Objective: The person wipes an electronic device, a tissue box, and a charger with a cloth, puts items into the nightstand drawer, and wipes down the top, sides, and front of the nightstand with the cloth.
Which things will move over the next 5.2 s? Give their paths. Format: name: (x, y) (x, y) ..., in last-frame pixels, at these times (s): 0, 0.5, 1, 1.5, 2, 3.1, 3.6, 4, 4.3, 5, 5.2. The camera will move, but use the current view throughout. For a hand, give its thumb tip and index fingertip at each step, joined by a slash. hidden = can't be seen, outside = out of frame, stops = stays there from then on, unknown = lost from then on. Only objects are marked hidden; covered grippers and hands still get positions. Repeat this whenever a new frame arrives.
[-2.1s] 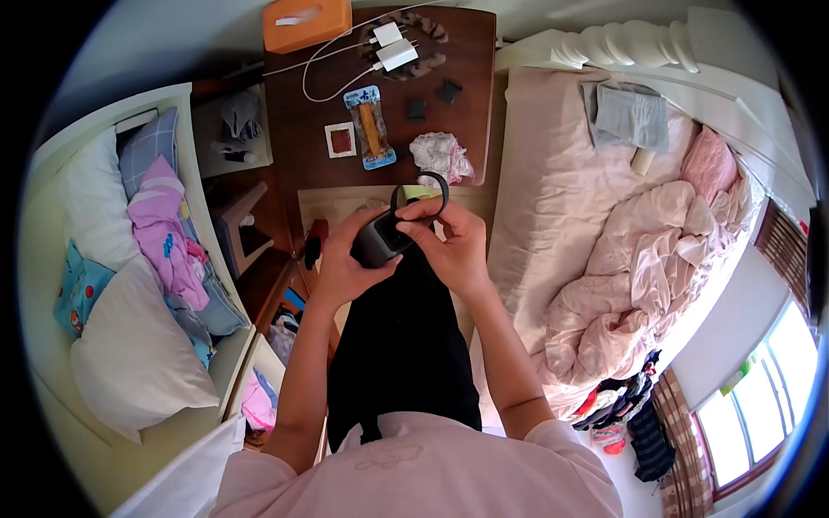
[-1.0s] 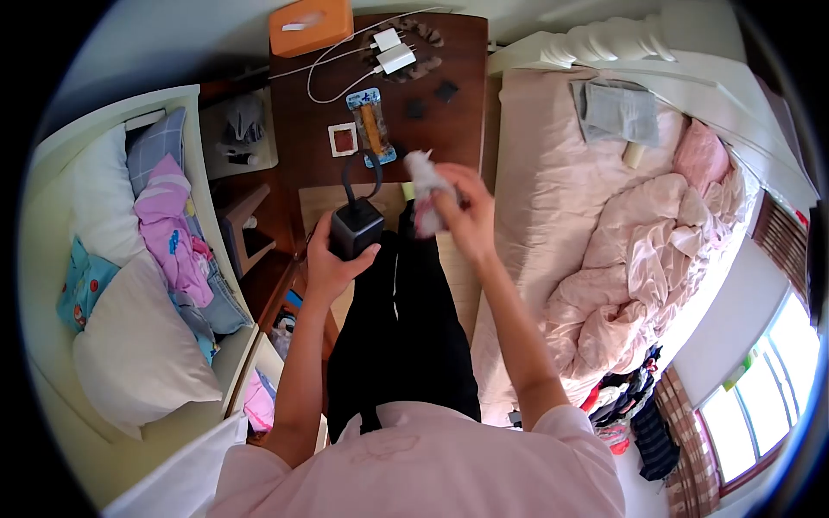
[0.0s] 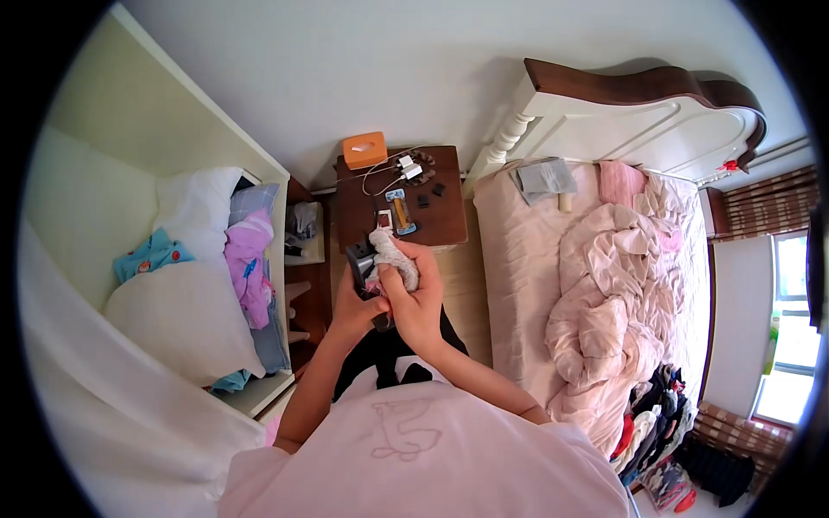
black power bank with loop strap: (363, 272) (317, 296) (331, 306) (344, 359) (333, 342) (320, 283) (298, 274) (291, 261) (318, 278) (304, 267) (284, 258)
white cloth with pink trim: (392, 259) (370, 283) (380, 300) (351, 315) (337, 286) (373, 264) (356, 264) (341, 305) (318, 218) (293, 215) (302, 240)
left hand: (390, 302)/(373, 252) (360, 327)/(316, 261) (353, 313)/(318, 270) (368, 376)/(352, 299) (356, 362)/(341, 290) (312, 267)/(314, 236) (277, 244)/(305, 232) (264, 242)/(301, 229) (282, 254)/(317, 234) (270, 252)/(309, 230) (264, 242)/(297, 224)
right hand: (387, 265)/(391, 245) (364, 271)/(358, 268) (367, 294)/(364, 276) (355, 339)/(334, 319) (335, 300)/(329, 280) (374, 273)/(362, 241) (354, 271)/(336, 244) (349, 311)/(332, 297) (320, 229)/(312, 200) (300, 227)/(292, 204) (308, 246)/(298, 236)

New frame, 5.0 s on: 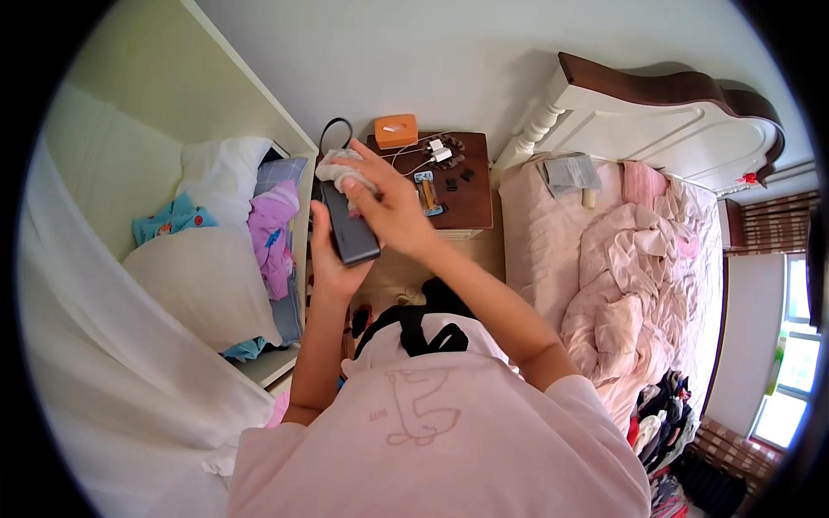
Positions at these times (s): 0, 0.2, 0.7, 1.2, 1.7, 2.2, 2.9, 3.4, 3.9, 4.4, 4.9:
black power bank with loop strap: (348, 220) (328, 210) (331, 196) (365, 213) (377, 211) (387, 198) (369, 187) (387, 195) stops
white cloth with pink trim: (341, 170) (346, 196) (351, 217) (465, 218) (454, 210) (437, 194) (429, 193) (435, 182) (447, 187) (461, 175) (497, 122)
orange tissue box: (396, 129) (396, 129) (396, 129) (396, 129) (396, 129) (396, 129) (396, 129) (396, 129) (396, 129) (394, 111) (456, 125)
left hand: (310, 208)/(352, 190) (305, 197)/(340, 183) (318, 203)/(359, 192) (356, 196)/(368, 206) (392, 210)/(370, 210) (396, 200)/(377, 194) (385, 184)/(368, 183) (395, 197)/(383, 183) (389, 128)/(377, 137) (388, 111)/(384, 112) (452, 127)/(424, 132)
right hand: (350, 179)/(341, 158) (354, 201)/(342, 192) (369, 245)/(348, 230) (485, 200)/(464, 203) (463, 207)/(454, 205) (442, 195)/(447, 187) (435, 192)/(436, 188) (440, 181)/(449, 174) (458, 188)/(453, 189) (476, 177)/(470, 177) (483, 143)/(490, 117)

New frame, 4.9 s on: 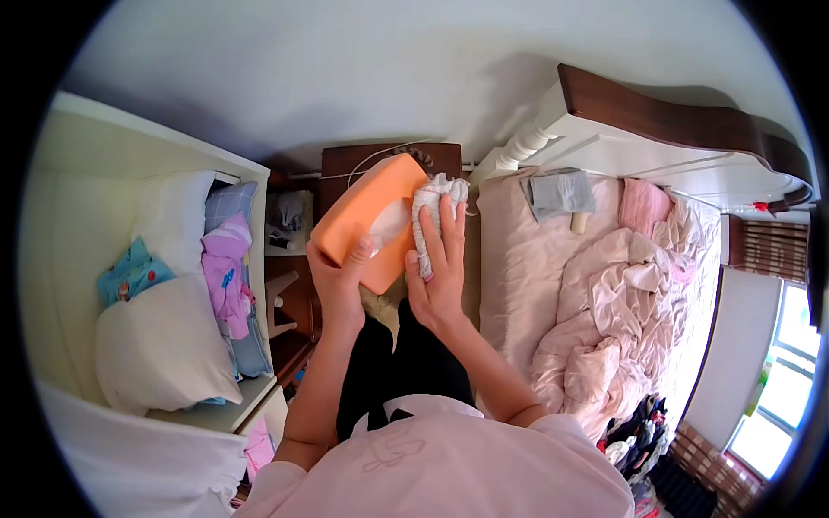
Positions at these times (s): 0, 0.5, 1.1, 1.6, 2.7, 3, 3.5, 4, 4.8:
white cloth with pink trim: (437, 214) (420, 447) outside outside outside (515, 513) (499, 513) outside outside
orange tissue box: (373, 223) (356, 456) outside outside outside outside outside outside outside
left hand: (364, 234)/(337, 224) (331, 470)/(320, 438) outside outside outside outside/(414, 511) outside outside/(379, 510) outside/(395, 510)
right hand: (413, 250)/(425, 209) (410, 455)/(402, 454) outside outside outside outside/(508, 501) outside/(485, 503) outside outside

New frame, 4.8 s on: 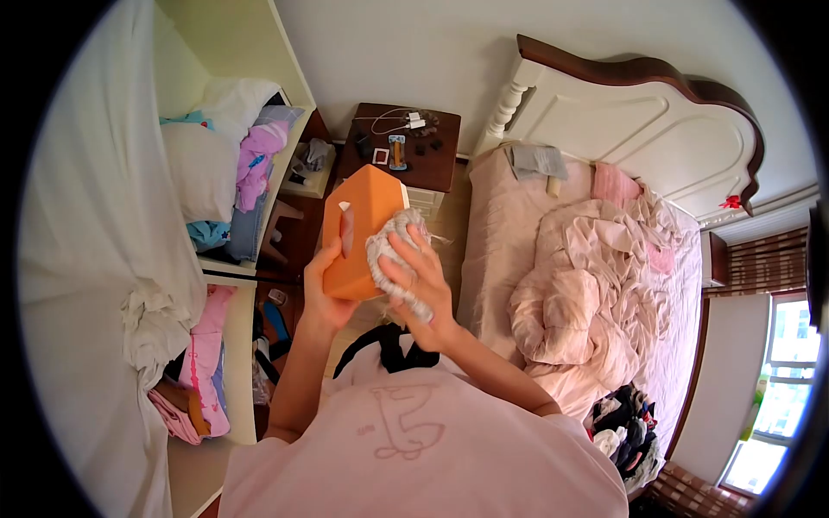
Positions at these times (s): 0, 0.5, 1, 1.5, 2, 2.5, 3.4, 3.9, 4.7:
white cloth with pink trim: (395, 256) (450, 216) (393, 224) (373, 179) (401, 152) (369, 213) (338, 238) (316, 208) (354, 186)
orange tissue box: (363, 233) (380, 249) (397, 278) (366, 260) (359, 210) (326, 198) (290, 228) (297, 224) (319, 236)
left hand: (334, 240)/(353, 220) (366, 253)/(372, 228) (388, 270)/(393, 240) (333, 256)/(346, 210) (310, 211)/(332, 198) (298, 203)/(314, 189) (279, 224)/(281, 215) (291, 222)/(261, 212) (253, 218)/(278, 199)
right hand: (392, 293)/(381, 258) (446, 236)/(443, 202) (397, 239)/(375, 207) (375, 181)/(347, 177) (402, 142)/(375, 131) (358, 195)/(346, 189) (337, 252)/(328, 241) (315, 236)/(300, 211) (329, 207)/(324, 171)

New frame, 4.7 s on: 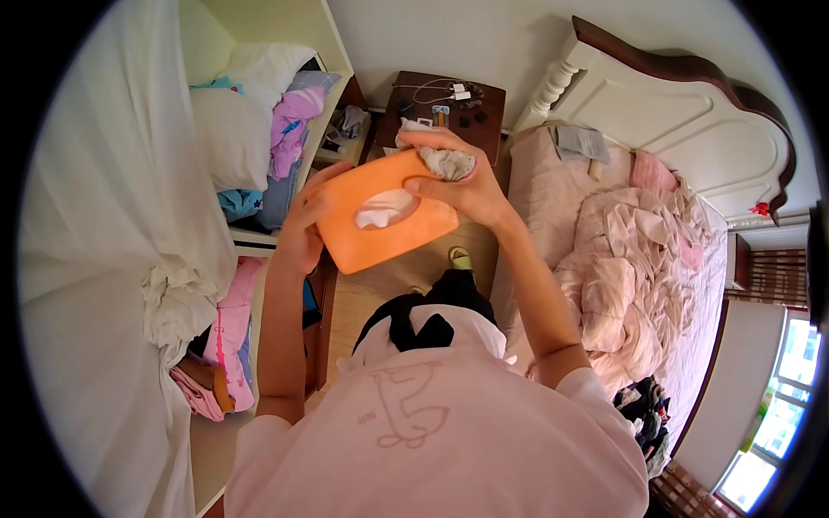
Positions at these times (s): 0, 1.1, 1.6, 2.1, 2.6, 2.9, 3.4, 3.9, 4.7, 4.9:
white cloth with pink trim: (443, 158) (419, 132) (432, 204) (486, 149) (528, 177) (555, 190) (470, 168) (466, 136) stops
orange tissue box: (385, 210) (368, 165) (368, 168) (474, 103) (544, 152) (573, 169) stops
small white charger with cable: (459, 88) (459, 88) (459, 88) (459, 88) (459, 88) (459, 88) (459, 88) (459, 88) (450, 86) (429, 69)
left hand: (316, 187)/(342, 167) (326, 182)/(355, 170) (337, 174)/(358, 166) (466, 93)/(462, 103) (497, 114)/(492, 125) (467, 147)/(464, 156) (409, 135)/(401, 132) (393, 133)/(393, 131) (374, 108)/(375, 107) (371, 88)/(373, 87)
right hand: (413, 179)/(407, 137) (397, 159)/(393, 129) (430, 193)/(418, 192) (499, 109)/(488, 122) (545, 156)/(539, 163) (568, 169)/(559, 176) (473, 155)/(472, 151) (464, 123)/(476, 124) (435, 83)/(436, 84) (422, 52)/(424, 53)

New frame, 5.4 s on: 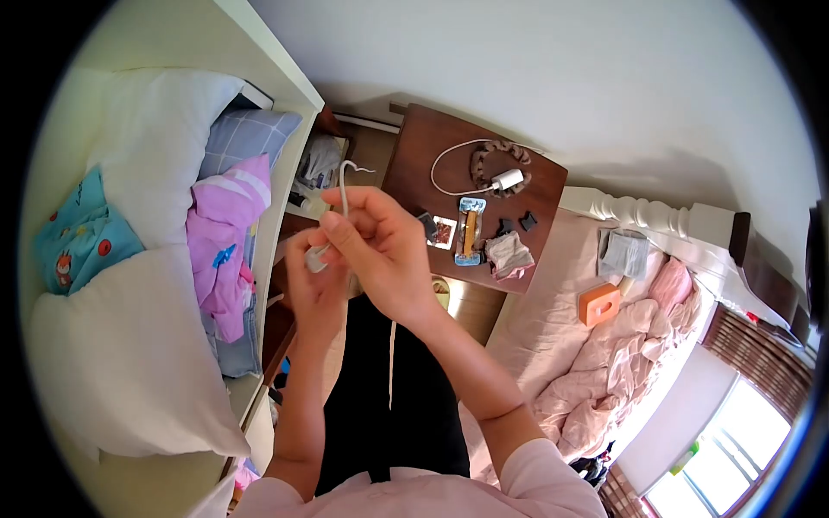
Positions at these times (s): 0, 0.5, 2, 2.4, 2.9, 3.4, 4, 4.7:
small white charger with cable: (317, 259) (311, 353) (514, 359) (513, 343) (507, 354) (481, 321) (478, 309) (472, 304)
left hand: (347, 255)/(329, 237) (342, 377)/(304, 342) (528, 378)/(533, 361) (514, 359)/(515, 337) (493, 360)/(502, 344) (476, 333)/(472, 321) (439, 299)/(436, 292) (432, 294)/(430, 292)
right hand: (326, 222)/(326, 204) (351, 398)/(338, 381) (518, 381)/(510, 388) (514, 399)/(506, 403) (526, 374)/(525, 376) (491, 325)/(483, 318) (475, 305)/(473, 302) (466, 304)/(474, 297)

